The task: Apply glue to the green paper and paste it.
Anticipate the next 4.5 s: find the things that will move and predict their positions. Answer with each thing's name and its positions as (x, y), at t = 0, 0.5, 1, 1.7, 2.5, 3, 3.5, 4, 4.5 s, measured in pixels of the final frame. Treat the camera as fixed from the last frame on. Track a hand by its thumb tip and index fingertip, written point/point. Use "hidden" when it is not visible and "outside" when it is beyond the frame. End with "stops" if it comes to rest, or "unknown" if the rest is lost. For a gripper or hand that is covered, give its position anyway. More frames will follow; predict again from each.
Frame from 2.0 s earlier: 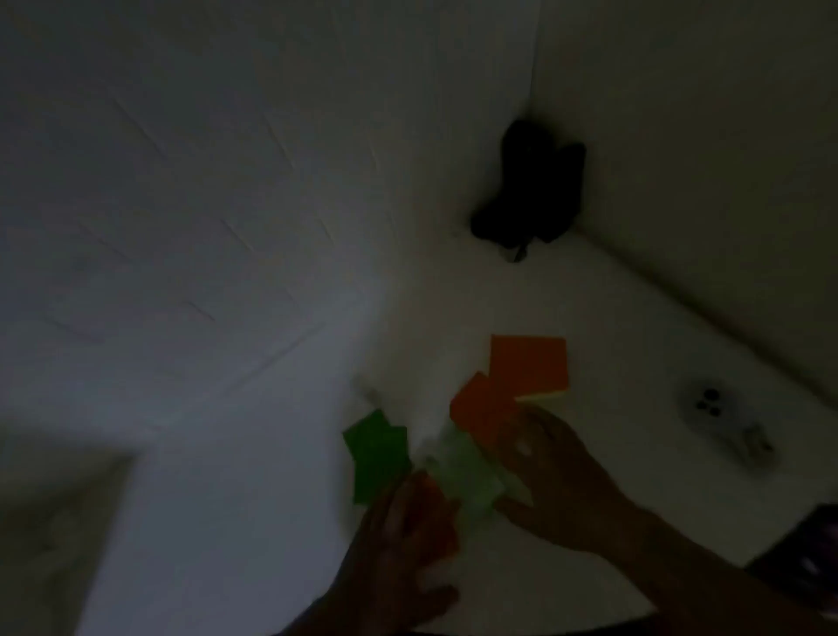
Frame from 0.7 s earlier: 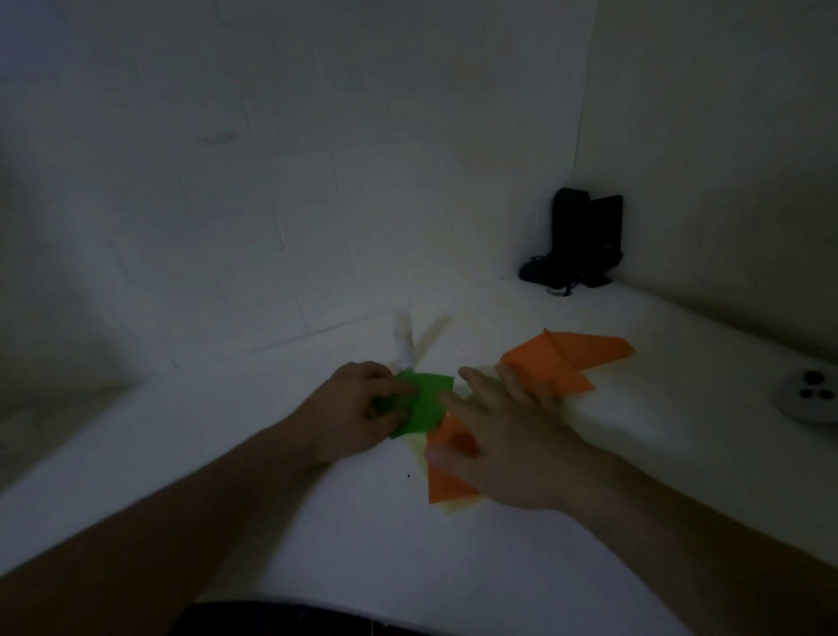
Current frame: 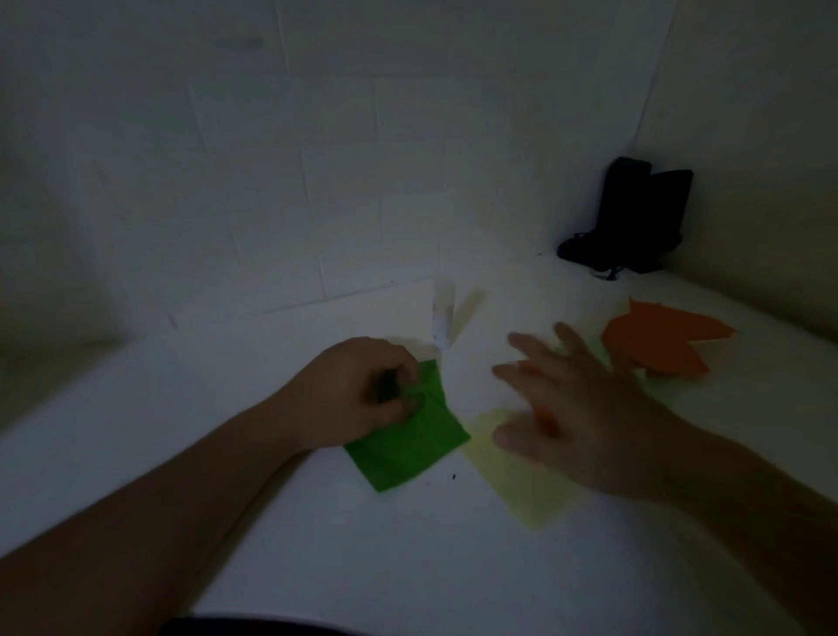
white glue stick: (443, 315) (443, 315) (440, 301) (490, 315) (458, 297) (484, 303) (491, 302) (463, 297) (464, 296)
small translucent glue cap: (444, 290) (444, 290) (444, 282) (474, 278) (440, 274) (366, 305) hidden hidden hidden
small green paper rectangle: (410, 387) (410, 395) (404, 388) (441, 395) stops
larger green paper rectangle: (407, 442) (423, 463) (426, 468) (459, 477) stops
orange paper square: (542, 400) (598, 345) (610, 357) stops
pale yellow paper square: (524, 469) (523, 386) hidden hidden (585, 382) hidden hidden hidden hidden
left hand: (419, 401)/(414, 386) (433, 437)/(446, 400) (416, 436)/(447, 405) (466, 273)/(486, 275) (434, 258)/(456, 274) (375, 306)/(368, 293) (441, 275)/(448, 273) (445, 283)/(469, 279) (447, 283)/(465, 270)
right hand: (497, 436)/(485, 375) (519, 383)/(516, 351) (424, 317)/(434, 328) (504, 283)/(475, 329) (466, 300)/(460, 334) (497, 303)/(475, 326) (506, 286)/(468, 303) (490, 302)/(462, 349) (460, 330)/(492, 328)

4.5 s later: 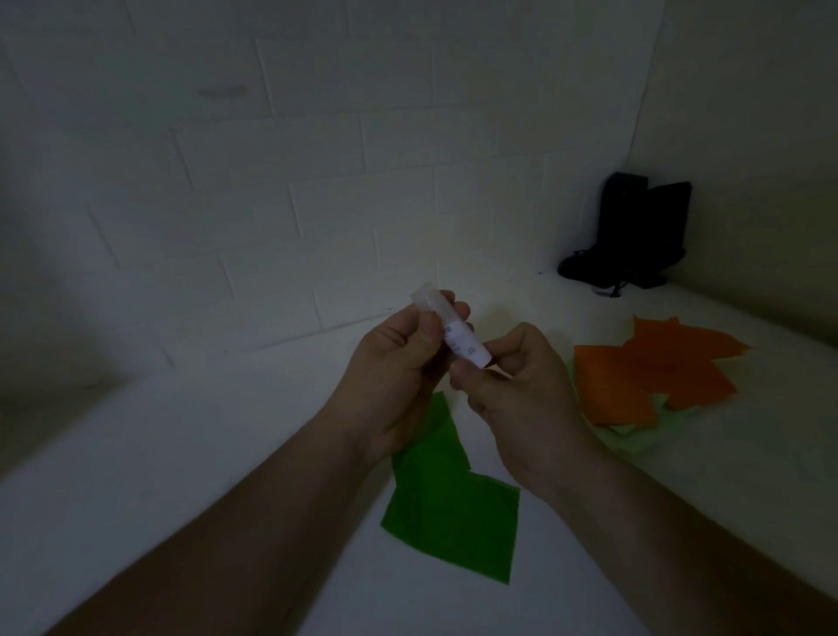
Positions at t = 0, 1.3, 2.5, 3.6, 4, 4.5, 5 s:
left hand: (434, 317)/(454, 301) (427, 311)/(450, 294) (424, 313)/(450, 293) (448, 329)/(464, 309) (439, 322)/(456, 306) stops
right hand: (451, 363)/(483, 360) (461, 346)/(467, 347) (486, 325)/(480, 396) (504, 322)/(487, 385) (507, 316)/(488, 384) (485, 319)/(450, 353) (496, 325)/(446, 358)

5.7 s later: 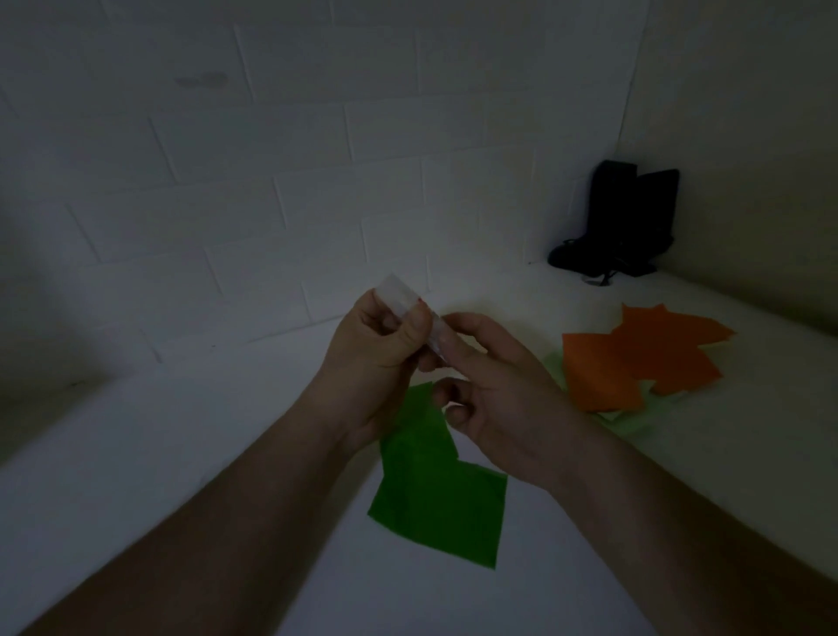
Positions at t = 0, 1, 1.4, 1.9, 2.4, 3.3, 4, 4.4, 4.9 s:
white glue stick: (415, 315) (484, 316) (476, 321) (484, 318) (503, 315) (445, 360) (460, 347) (422, 396) (418, 400)
small green paper rectangle: (418, 426) (426, 426) (415, 426) (445, 467) (444, 474) (455, 490) (452, 491) (446, 495) (436, 489)
larger green paper rectangle: (441, 511) (441, 511) (441, 511) (441, 511) (461, 587) (480, 591) (268, 498) stops
left hand: (441, 309)/(433, 315) (446, 535)/(480, 466) (409, 405)/(400, 400) (423, 444)/(435, 439) (436, 563)/(459, 490) (443, 575)/(480, 514) (508, 555)/(496, 506) (553, 619)/(511, 486) (553, 622)/(509, 484)
right hand: (438, 333)/(428, 331) (494, 303)/(466, 322) (487, 311)/(461, 322) (494, 308)/(464, 318) (543, 280)/(504, 314) (428, 354)/(427, 358) (447, 334)/(448, 346) (399, 400)/(415, 402) (395, 404)/(407, 401)

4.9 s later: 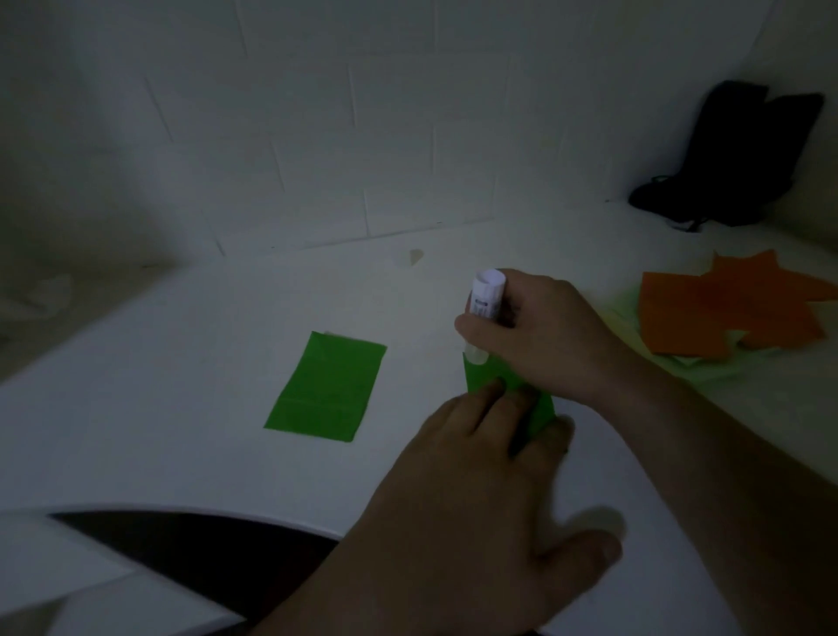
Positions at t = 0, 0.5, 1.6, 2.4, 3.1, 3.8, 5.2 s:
white glue stick: (483, 315) (504, 288) (516, 319) (544, 316) (503, 323) (477, 315) (533, 324)
right hand: (460, 315)/(471, 315) (477, 282)/(484, 292) (494, 324)/(508, 329) (522, 327)/(539, 328) (482, 330)/(500, 336) (454, 318)/(461, 318) (509, 330)/(528, 334)

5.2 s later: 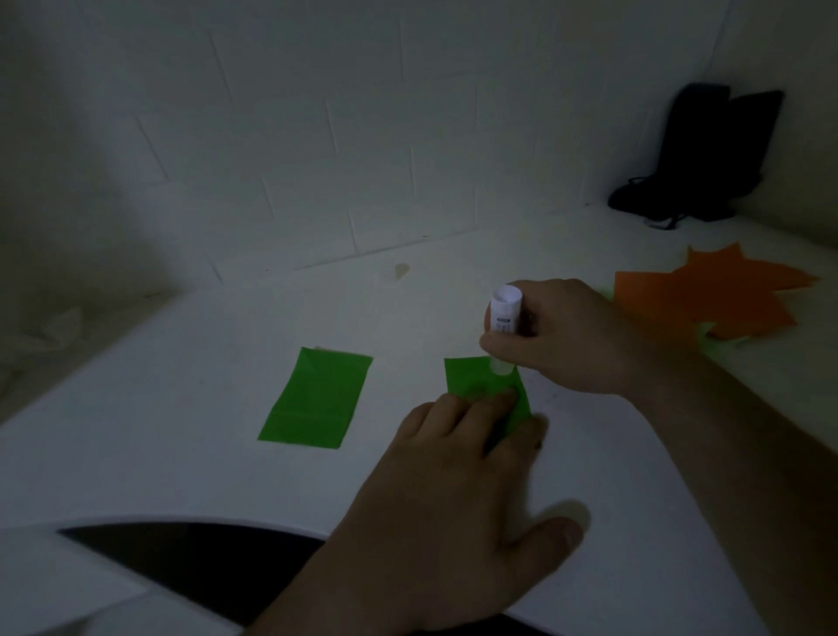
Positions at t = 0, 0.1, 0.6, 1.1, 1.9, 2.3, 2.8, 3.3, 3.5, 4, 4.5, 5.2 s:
white glue stick: (504, 328) (507, 327) (506, 308) (466, 335) (494, 314) (479, 333) (511, 331) (527, 325) (523, 308) (488, 336) (463, 339) (488, 317)
left hand: (572, 516)/(542, 408) (573, 517)/(541, 407) (572, 513)/(538, 410) (575, 517)/(542, 407) (575, 511)/(547, 400) (573, 511)/(540, 408) (574, 512)/(540, 407) (574, 504)/(540, 401) (567, 497)/(534, 408) (570, 499)/(531, 411) (571, 500)/(534, 411) (562, 484)/(530, 403)
right hand: (482, 335)/(501, 338) (485, 334)/(503, 336) (485, 313)/(506, 317) (446, 341)/(456, 341) (472, 316)/(479, 319) (460, 340)/(469, 339) (488, 340)/(501, 340) (510, 340)/(524, 337) (499, 315)/(517, 319) (465, 343)/(478, 344) (441, 347)/(451, 343) (466, 321)/(471, 320)

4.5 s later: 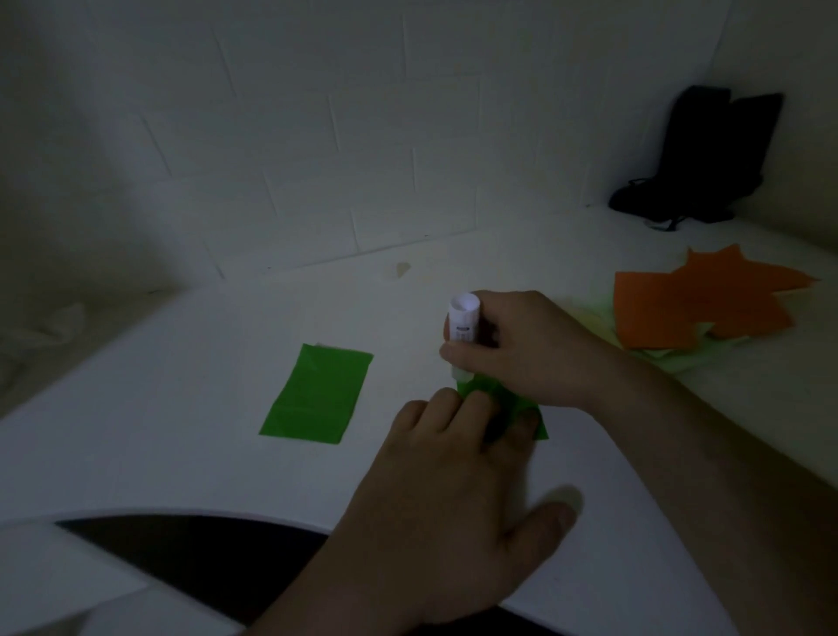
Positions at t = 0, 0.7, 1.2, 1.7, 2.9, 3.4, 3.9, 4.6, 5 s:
white glue stick: (463, 336) (489, 315) (489, 326) (520, 325) (486, 331) (472, 333) (451, 332) (467, 326) (492, 325)
small green paper rectangle: (500, 397) (487, 383) (488, 383) (488, 381) (487, 383) (488, 384) (481, 387) (485, 377) (485, 376)
left hand: (570, 495)/(533, 408) (561, 479)/(530, 400) (566, 486)/(531, 399) (565, 486)/(529, 404) (556, 496)/(516, 413) (567, 502)/(529, 404) (567, 502)/(530, 406) (569, 493)/(533, 400) (568, 494)/(532, 402)
right hand: (442, 344)/(452, 340) (467, 319)/(472, 318) (469, 332)/(482, 335) (499, 333)/(510, 334) (467, 337)/(480, 338) (454, 340)/(465, 341) (429, 339)/(435, 334) (448, 331)/(458, 329) (471, 331)/(483, 332)

